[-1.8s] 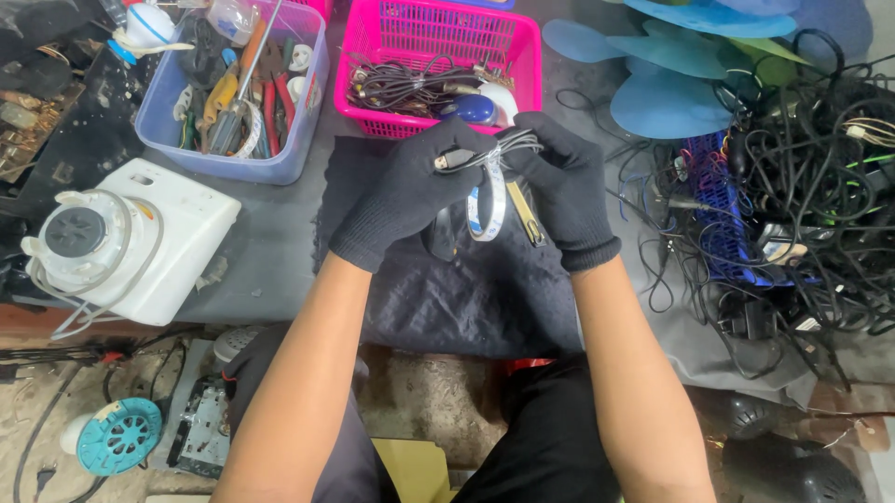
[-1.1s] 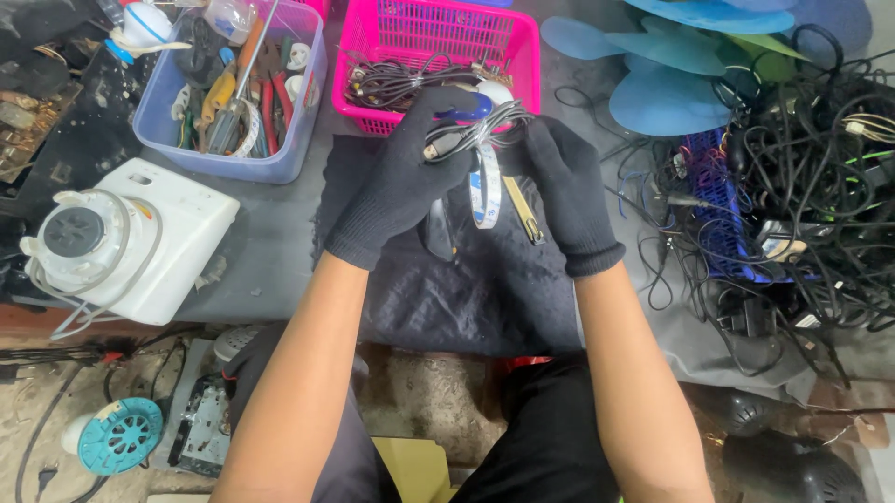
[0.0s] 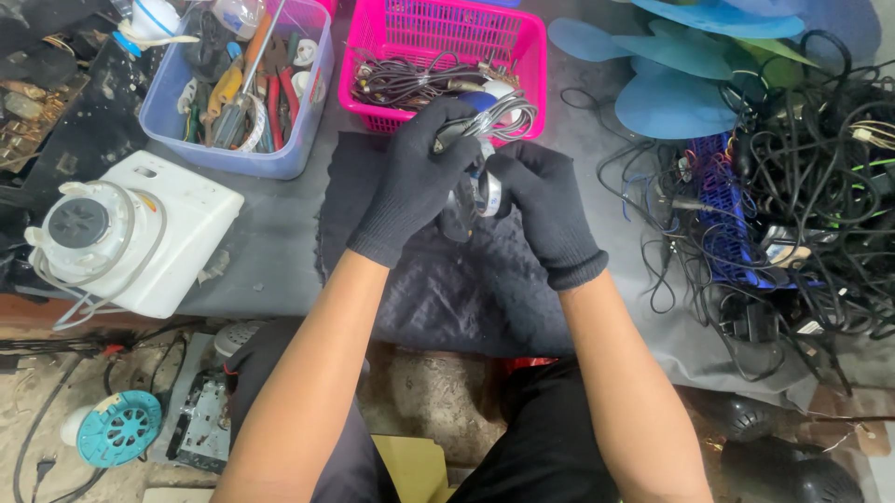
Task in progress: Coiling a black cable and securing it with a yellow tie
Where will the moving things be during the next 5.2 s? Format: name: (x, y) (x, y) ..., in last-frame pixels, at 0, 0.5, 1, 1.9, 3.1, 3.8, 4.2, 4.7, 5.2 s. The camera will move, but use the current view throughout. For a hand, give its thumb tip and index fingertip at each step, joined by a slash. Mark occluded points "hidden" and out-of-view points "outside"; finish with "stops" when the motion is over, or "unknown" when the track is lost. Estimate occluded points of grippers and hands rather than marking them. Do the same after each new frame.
black mouse with coiled cable: (485, 122) (491, 125) (494, 135) (498, 140) (489, 129) (468, 108) (464, 116) stops
roll of tape: (484, 189) (486, 184) (475, 189) (480, 181) (480, 167) (461, 169) (461, 173) (459, 181) (457, 180)
yellow utility knife: (526, 213) (526, 213) (526, 213) (526, 213) hidden (522, 202) (518, 199) (522, 187) (552, 180)
left hand: (480, 142)/(478, 116) (480, 140)/(482, 118) (472, 147)/(469, 134) (476, 140)/(478, 135) (463, 136)/(471, 129) (453, 122)/(441, 116) (480, 161)/(463, 141) (479, 164)/(465, 137) (479, 162)/(464, 131)
right hand: (480, 160)/(478, 179) (481, 155)/(489, 189) (493, 149)/(524, 100) (481, 154)/(517, 125) (459, 177)/(479, 178) (513, 201)/(530, 200) (506, 200)/(530, 199) (515, 189)/(530, 188) (545, 163)/(542, 174)

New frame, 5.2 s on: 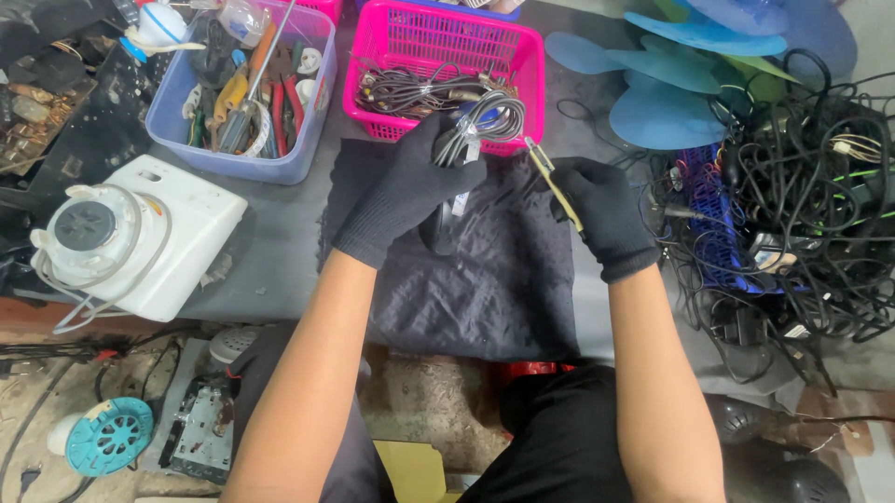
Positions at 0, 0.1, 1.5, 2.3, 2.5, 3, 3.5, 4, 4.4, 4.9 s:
roll of tape: (463, 186) (463, 186) (448, 195) (449, 198) (447, 196) (449, 202) (447, 203) (437, 197) (439, 202) (442, 206)
yellow utility knife: (554, 187) (554, 181) (500, 166) (506, 164) (529, 154) (501, 168) (505, 164) (540, 149) (500, 168) (500, 163)
left hand: (485, 168)/(471, 139) (484, 169)/(470, 138) (485, 165)/(464, 139) (483, 166)/(468, 138) (473, 162)/(461, 132) (492, 170)/(474, 139) (490, 172)/(475, 143) (463, 162)/(457, 130) (472, 170)/(461, 140) (479, 173)/(464, 148)
right hand: (546, 171)/(543, 181) (540, 170)/(536, 183) (501, 182)/(504, 155) (506, 181)/(520, 177) (527, 168)/(540, 164) (501, 178)/(509, 163) (505, 175)/(515, 171) (536, 154)/(540, 147) (500, 177)/(499, 158) (503, 173)/(510, 166)

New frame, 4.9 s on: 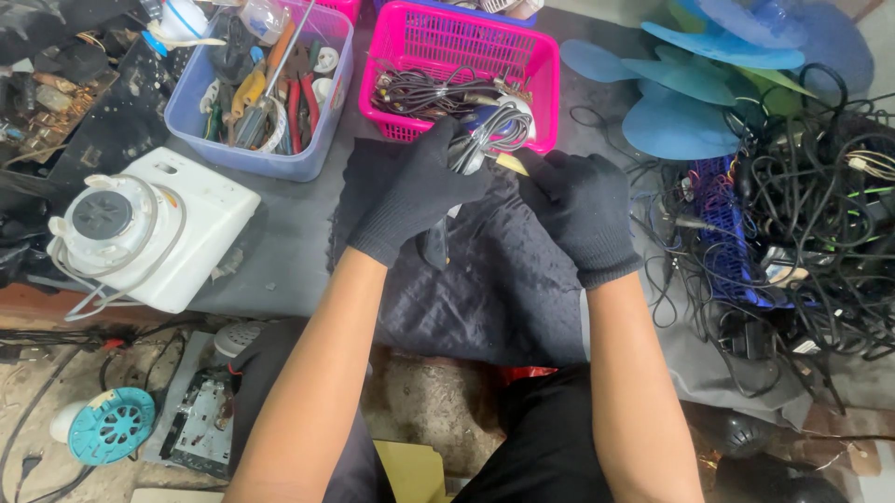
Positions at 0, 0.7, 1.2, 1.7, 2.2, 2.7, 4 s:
black mouse with coiled cable: (487, 136) (477, 129) (503, 138) (548, 166) (553, 174) (531, 139) (537, 161)
roll of tape: (454, 207) (451, 206) (469, 211) (505, 223) (524, 230) (592, 173) hidden
yellow utility knife: (516, 166) (516, 170) (564, 189) (589, 205) (592, 217) (594, 231) hidden
left hand: (493, 176)/(478, 149) (486, 174)/(473, 145) (513, 181)/(500, 150) (550, 214)/(533, 180) (557, 220)/(544, 184) (538, 163)/(522, 154) (531, 192)/(539, 188)
right hand: (517, 176)/(525, 169) (514, 177)/(511, 159) (558, 197)/(562, 191) (586, 218)/(594, 210) (539, 198)/(540, 200) (598, 175)/(596, 174) (521, 173)/(536, 150)

